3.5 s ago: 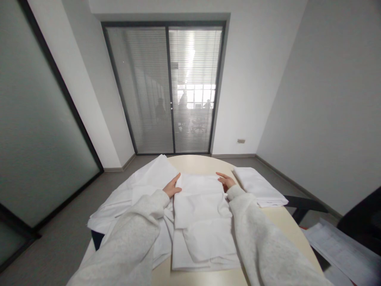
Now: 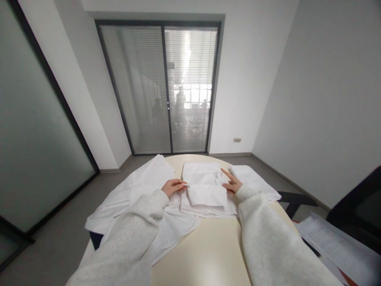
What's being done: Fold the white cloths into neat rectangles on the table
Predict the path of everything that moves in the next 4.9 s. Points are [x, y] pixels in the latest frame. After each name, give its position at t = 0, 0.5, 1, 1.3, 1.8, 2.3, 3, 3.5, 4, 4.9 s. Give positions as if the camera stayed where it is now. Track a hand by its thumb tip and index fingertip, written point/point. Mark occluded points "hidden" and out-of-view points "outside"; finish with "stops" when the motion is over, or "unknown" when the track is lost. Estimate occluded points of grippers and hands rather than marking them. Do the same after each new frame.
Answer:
white cloth garment: [206, 189] [206, 190] [204, 189] [206, 186] [206, 184] [207, 188] [206, 190] [198, 180] [198, 180] [201, 185]
left hand: [184, 186]/[186, 184] [190, 195]/[192, 186] [190, 193]/[189, 179] [189, 189]/[190, 181] [188, 191]/[189, 190] [189, 200]/[193, 196] [186, 185]/[188, 195] [189, 192]/[190, 184] [187, 190]/[191, 185] [189, 205]/[199, 201]

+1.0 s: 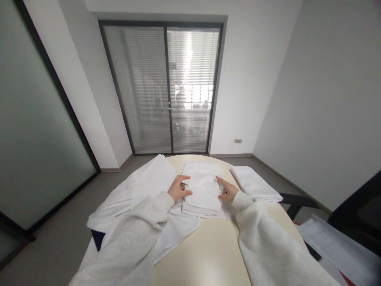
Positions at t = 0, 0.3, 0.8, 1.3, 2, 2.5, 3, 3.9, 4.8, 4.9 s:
white cloth garment: [205, 189] [207, 187] [208, 185] [209, 188] [207, 191] [200, 180] [200, 180] [202, 185] [204, 207] [205, 209]
left hand: [192, 193]/[190, 180] [191, 189]/[191, 182] [190, 191]/[191, 190] [190, 200]/[194, 196] [188, 185]/[189, 195] [190, 192]/[191, 184] [189, 190]/[193, 185] [190, 205]/[200, 201] [186, 185]/[189, 178] [185, 186]/[188, 179]
right hand: [220, 197]/[215, 179] [223, 187]/[222, 182] [228, 191]/[225, 185] [230, 202]/[229, 198] [205, 218]/[201, 195] [198, 200]/[195, 184] [211, 190]/[204, 184] [209, 204]/[205, 201] [203, 221]/[197, 212] [201, 210]/[197, 205]

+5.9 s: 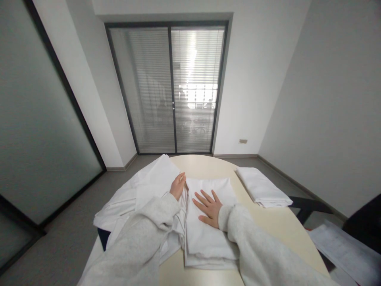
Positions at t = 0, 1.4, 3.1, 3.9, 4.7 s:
white cloth garment: [210, 220] [208, 223] [213, 215] [204, 206] [206, 194]
left hand: [185, 176]/[185, 173] [187, 190]/[192, 183] [190, 187]/[184, 171] [184, 176]/[186, 177] [186, 183]/[185, 177]
right hand: [198, 218]/[193, 200] [210, 187]/[213, 191] [227, 182]/[226, 175] [221, 187]/[216, 182] unknown

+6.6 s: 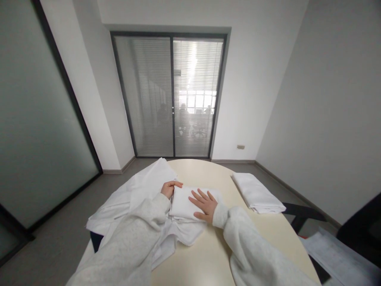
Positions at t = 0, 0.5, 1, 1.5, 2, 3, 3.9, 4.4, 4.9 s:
white cloth garment: [194, 203] [195, 204] [195, 203] [199, 203] [192, 203] [197, 196] stops
left hand: [178, 188]/[181, 188] [194, 196]/[195, 186] [191, 201]/[190, 191] [190, 202]/[188, 190] [185, 196]/[178, 187] [187, 202]/[187, 199] [182, 203]/[187, 205] [190, 211]/[192, 206] [190, 215]/[194, 199]
right hand: [194, 216]/[189, 199] [194, 215]/[190, 198] [200, 201]/[199, 190] [207, 193]/[219, 184] [195, 206]/[196, 190] [192, 198]/[190, 189] [202, 207]/[189, 194] [198, 194]/[196, 192] [196, 210]/[195, 191]

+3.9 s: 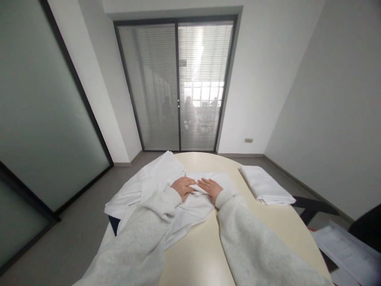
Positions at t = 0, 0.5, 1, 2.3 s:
white cloth garment: [206, 185] [207, 186] [207, 187] [214, 188]
left hand: [191, 193]/[195, 194] [199, 200]/[201, 195] [199, 204]/[202, 189] [198, 196]/[199, 189]
right hand: [210, 197]/[197, 185] [206, 185]/[204, 183] [204, 199]/[203, 183] [226, 178]/[226, 180]

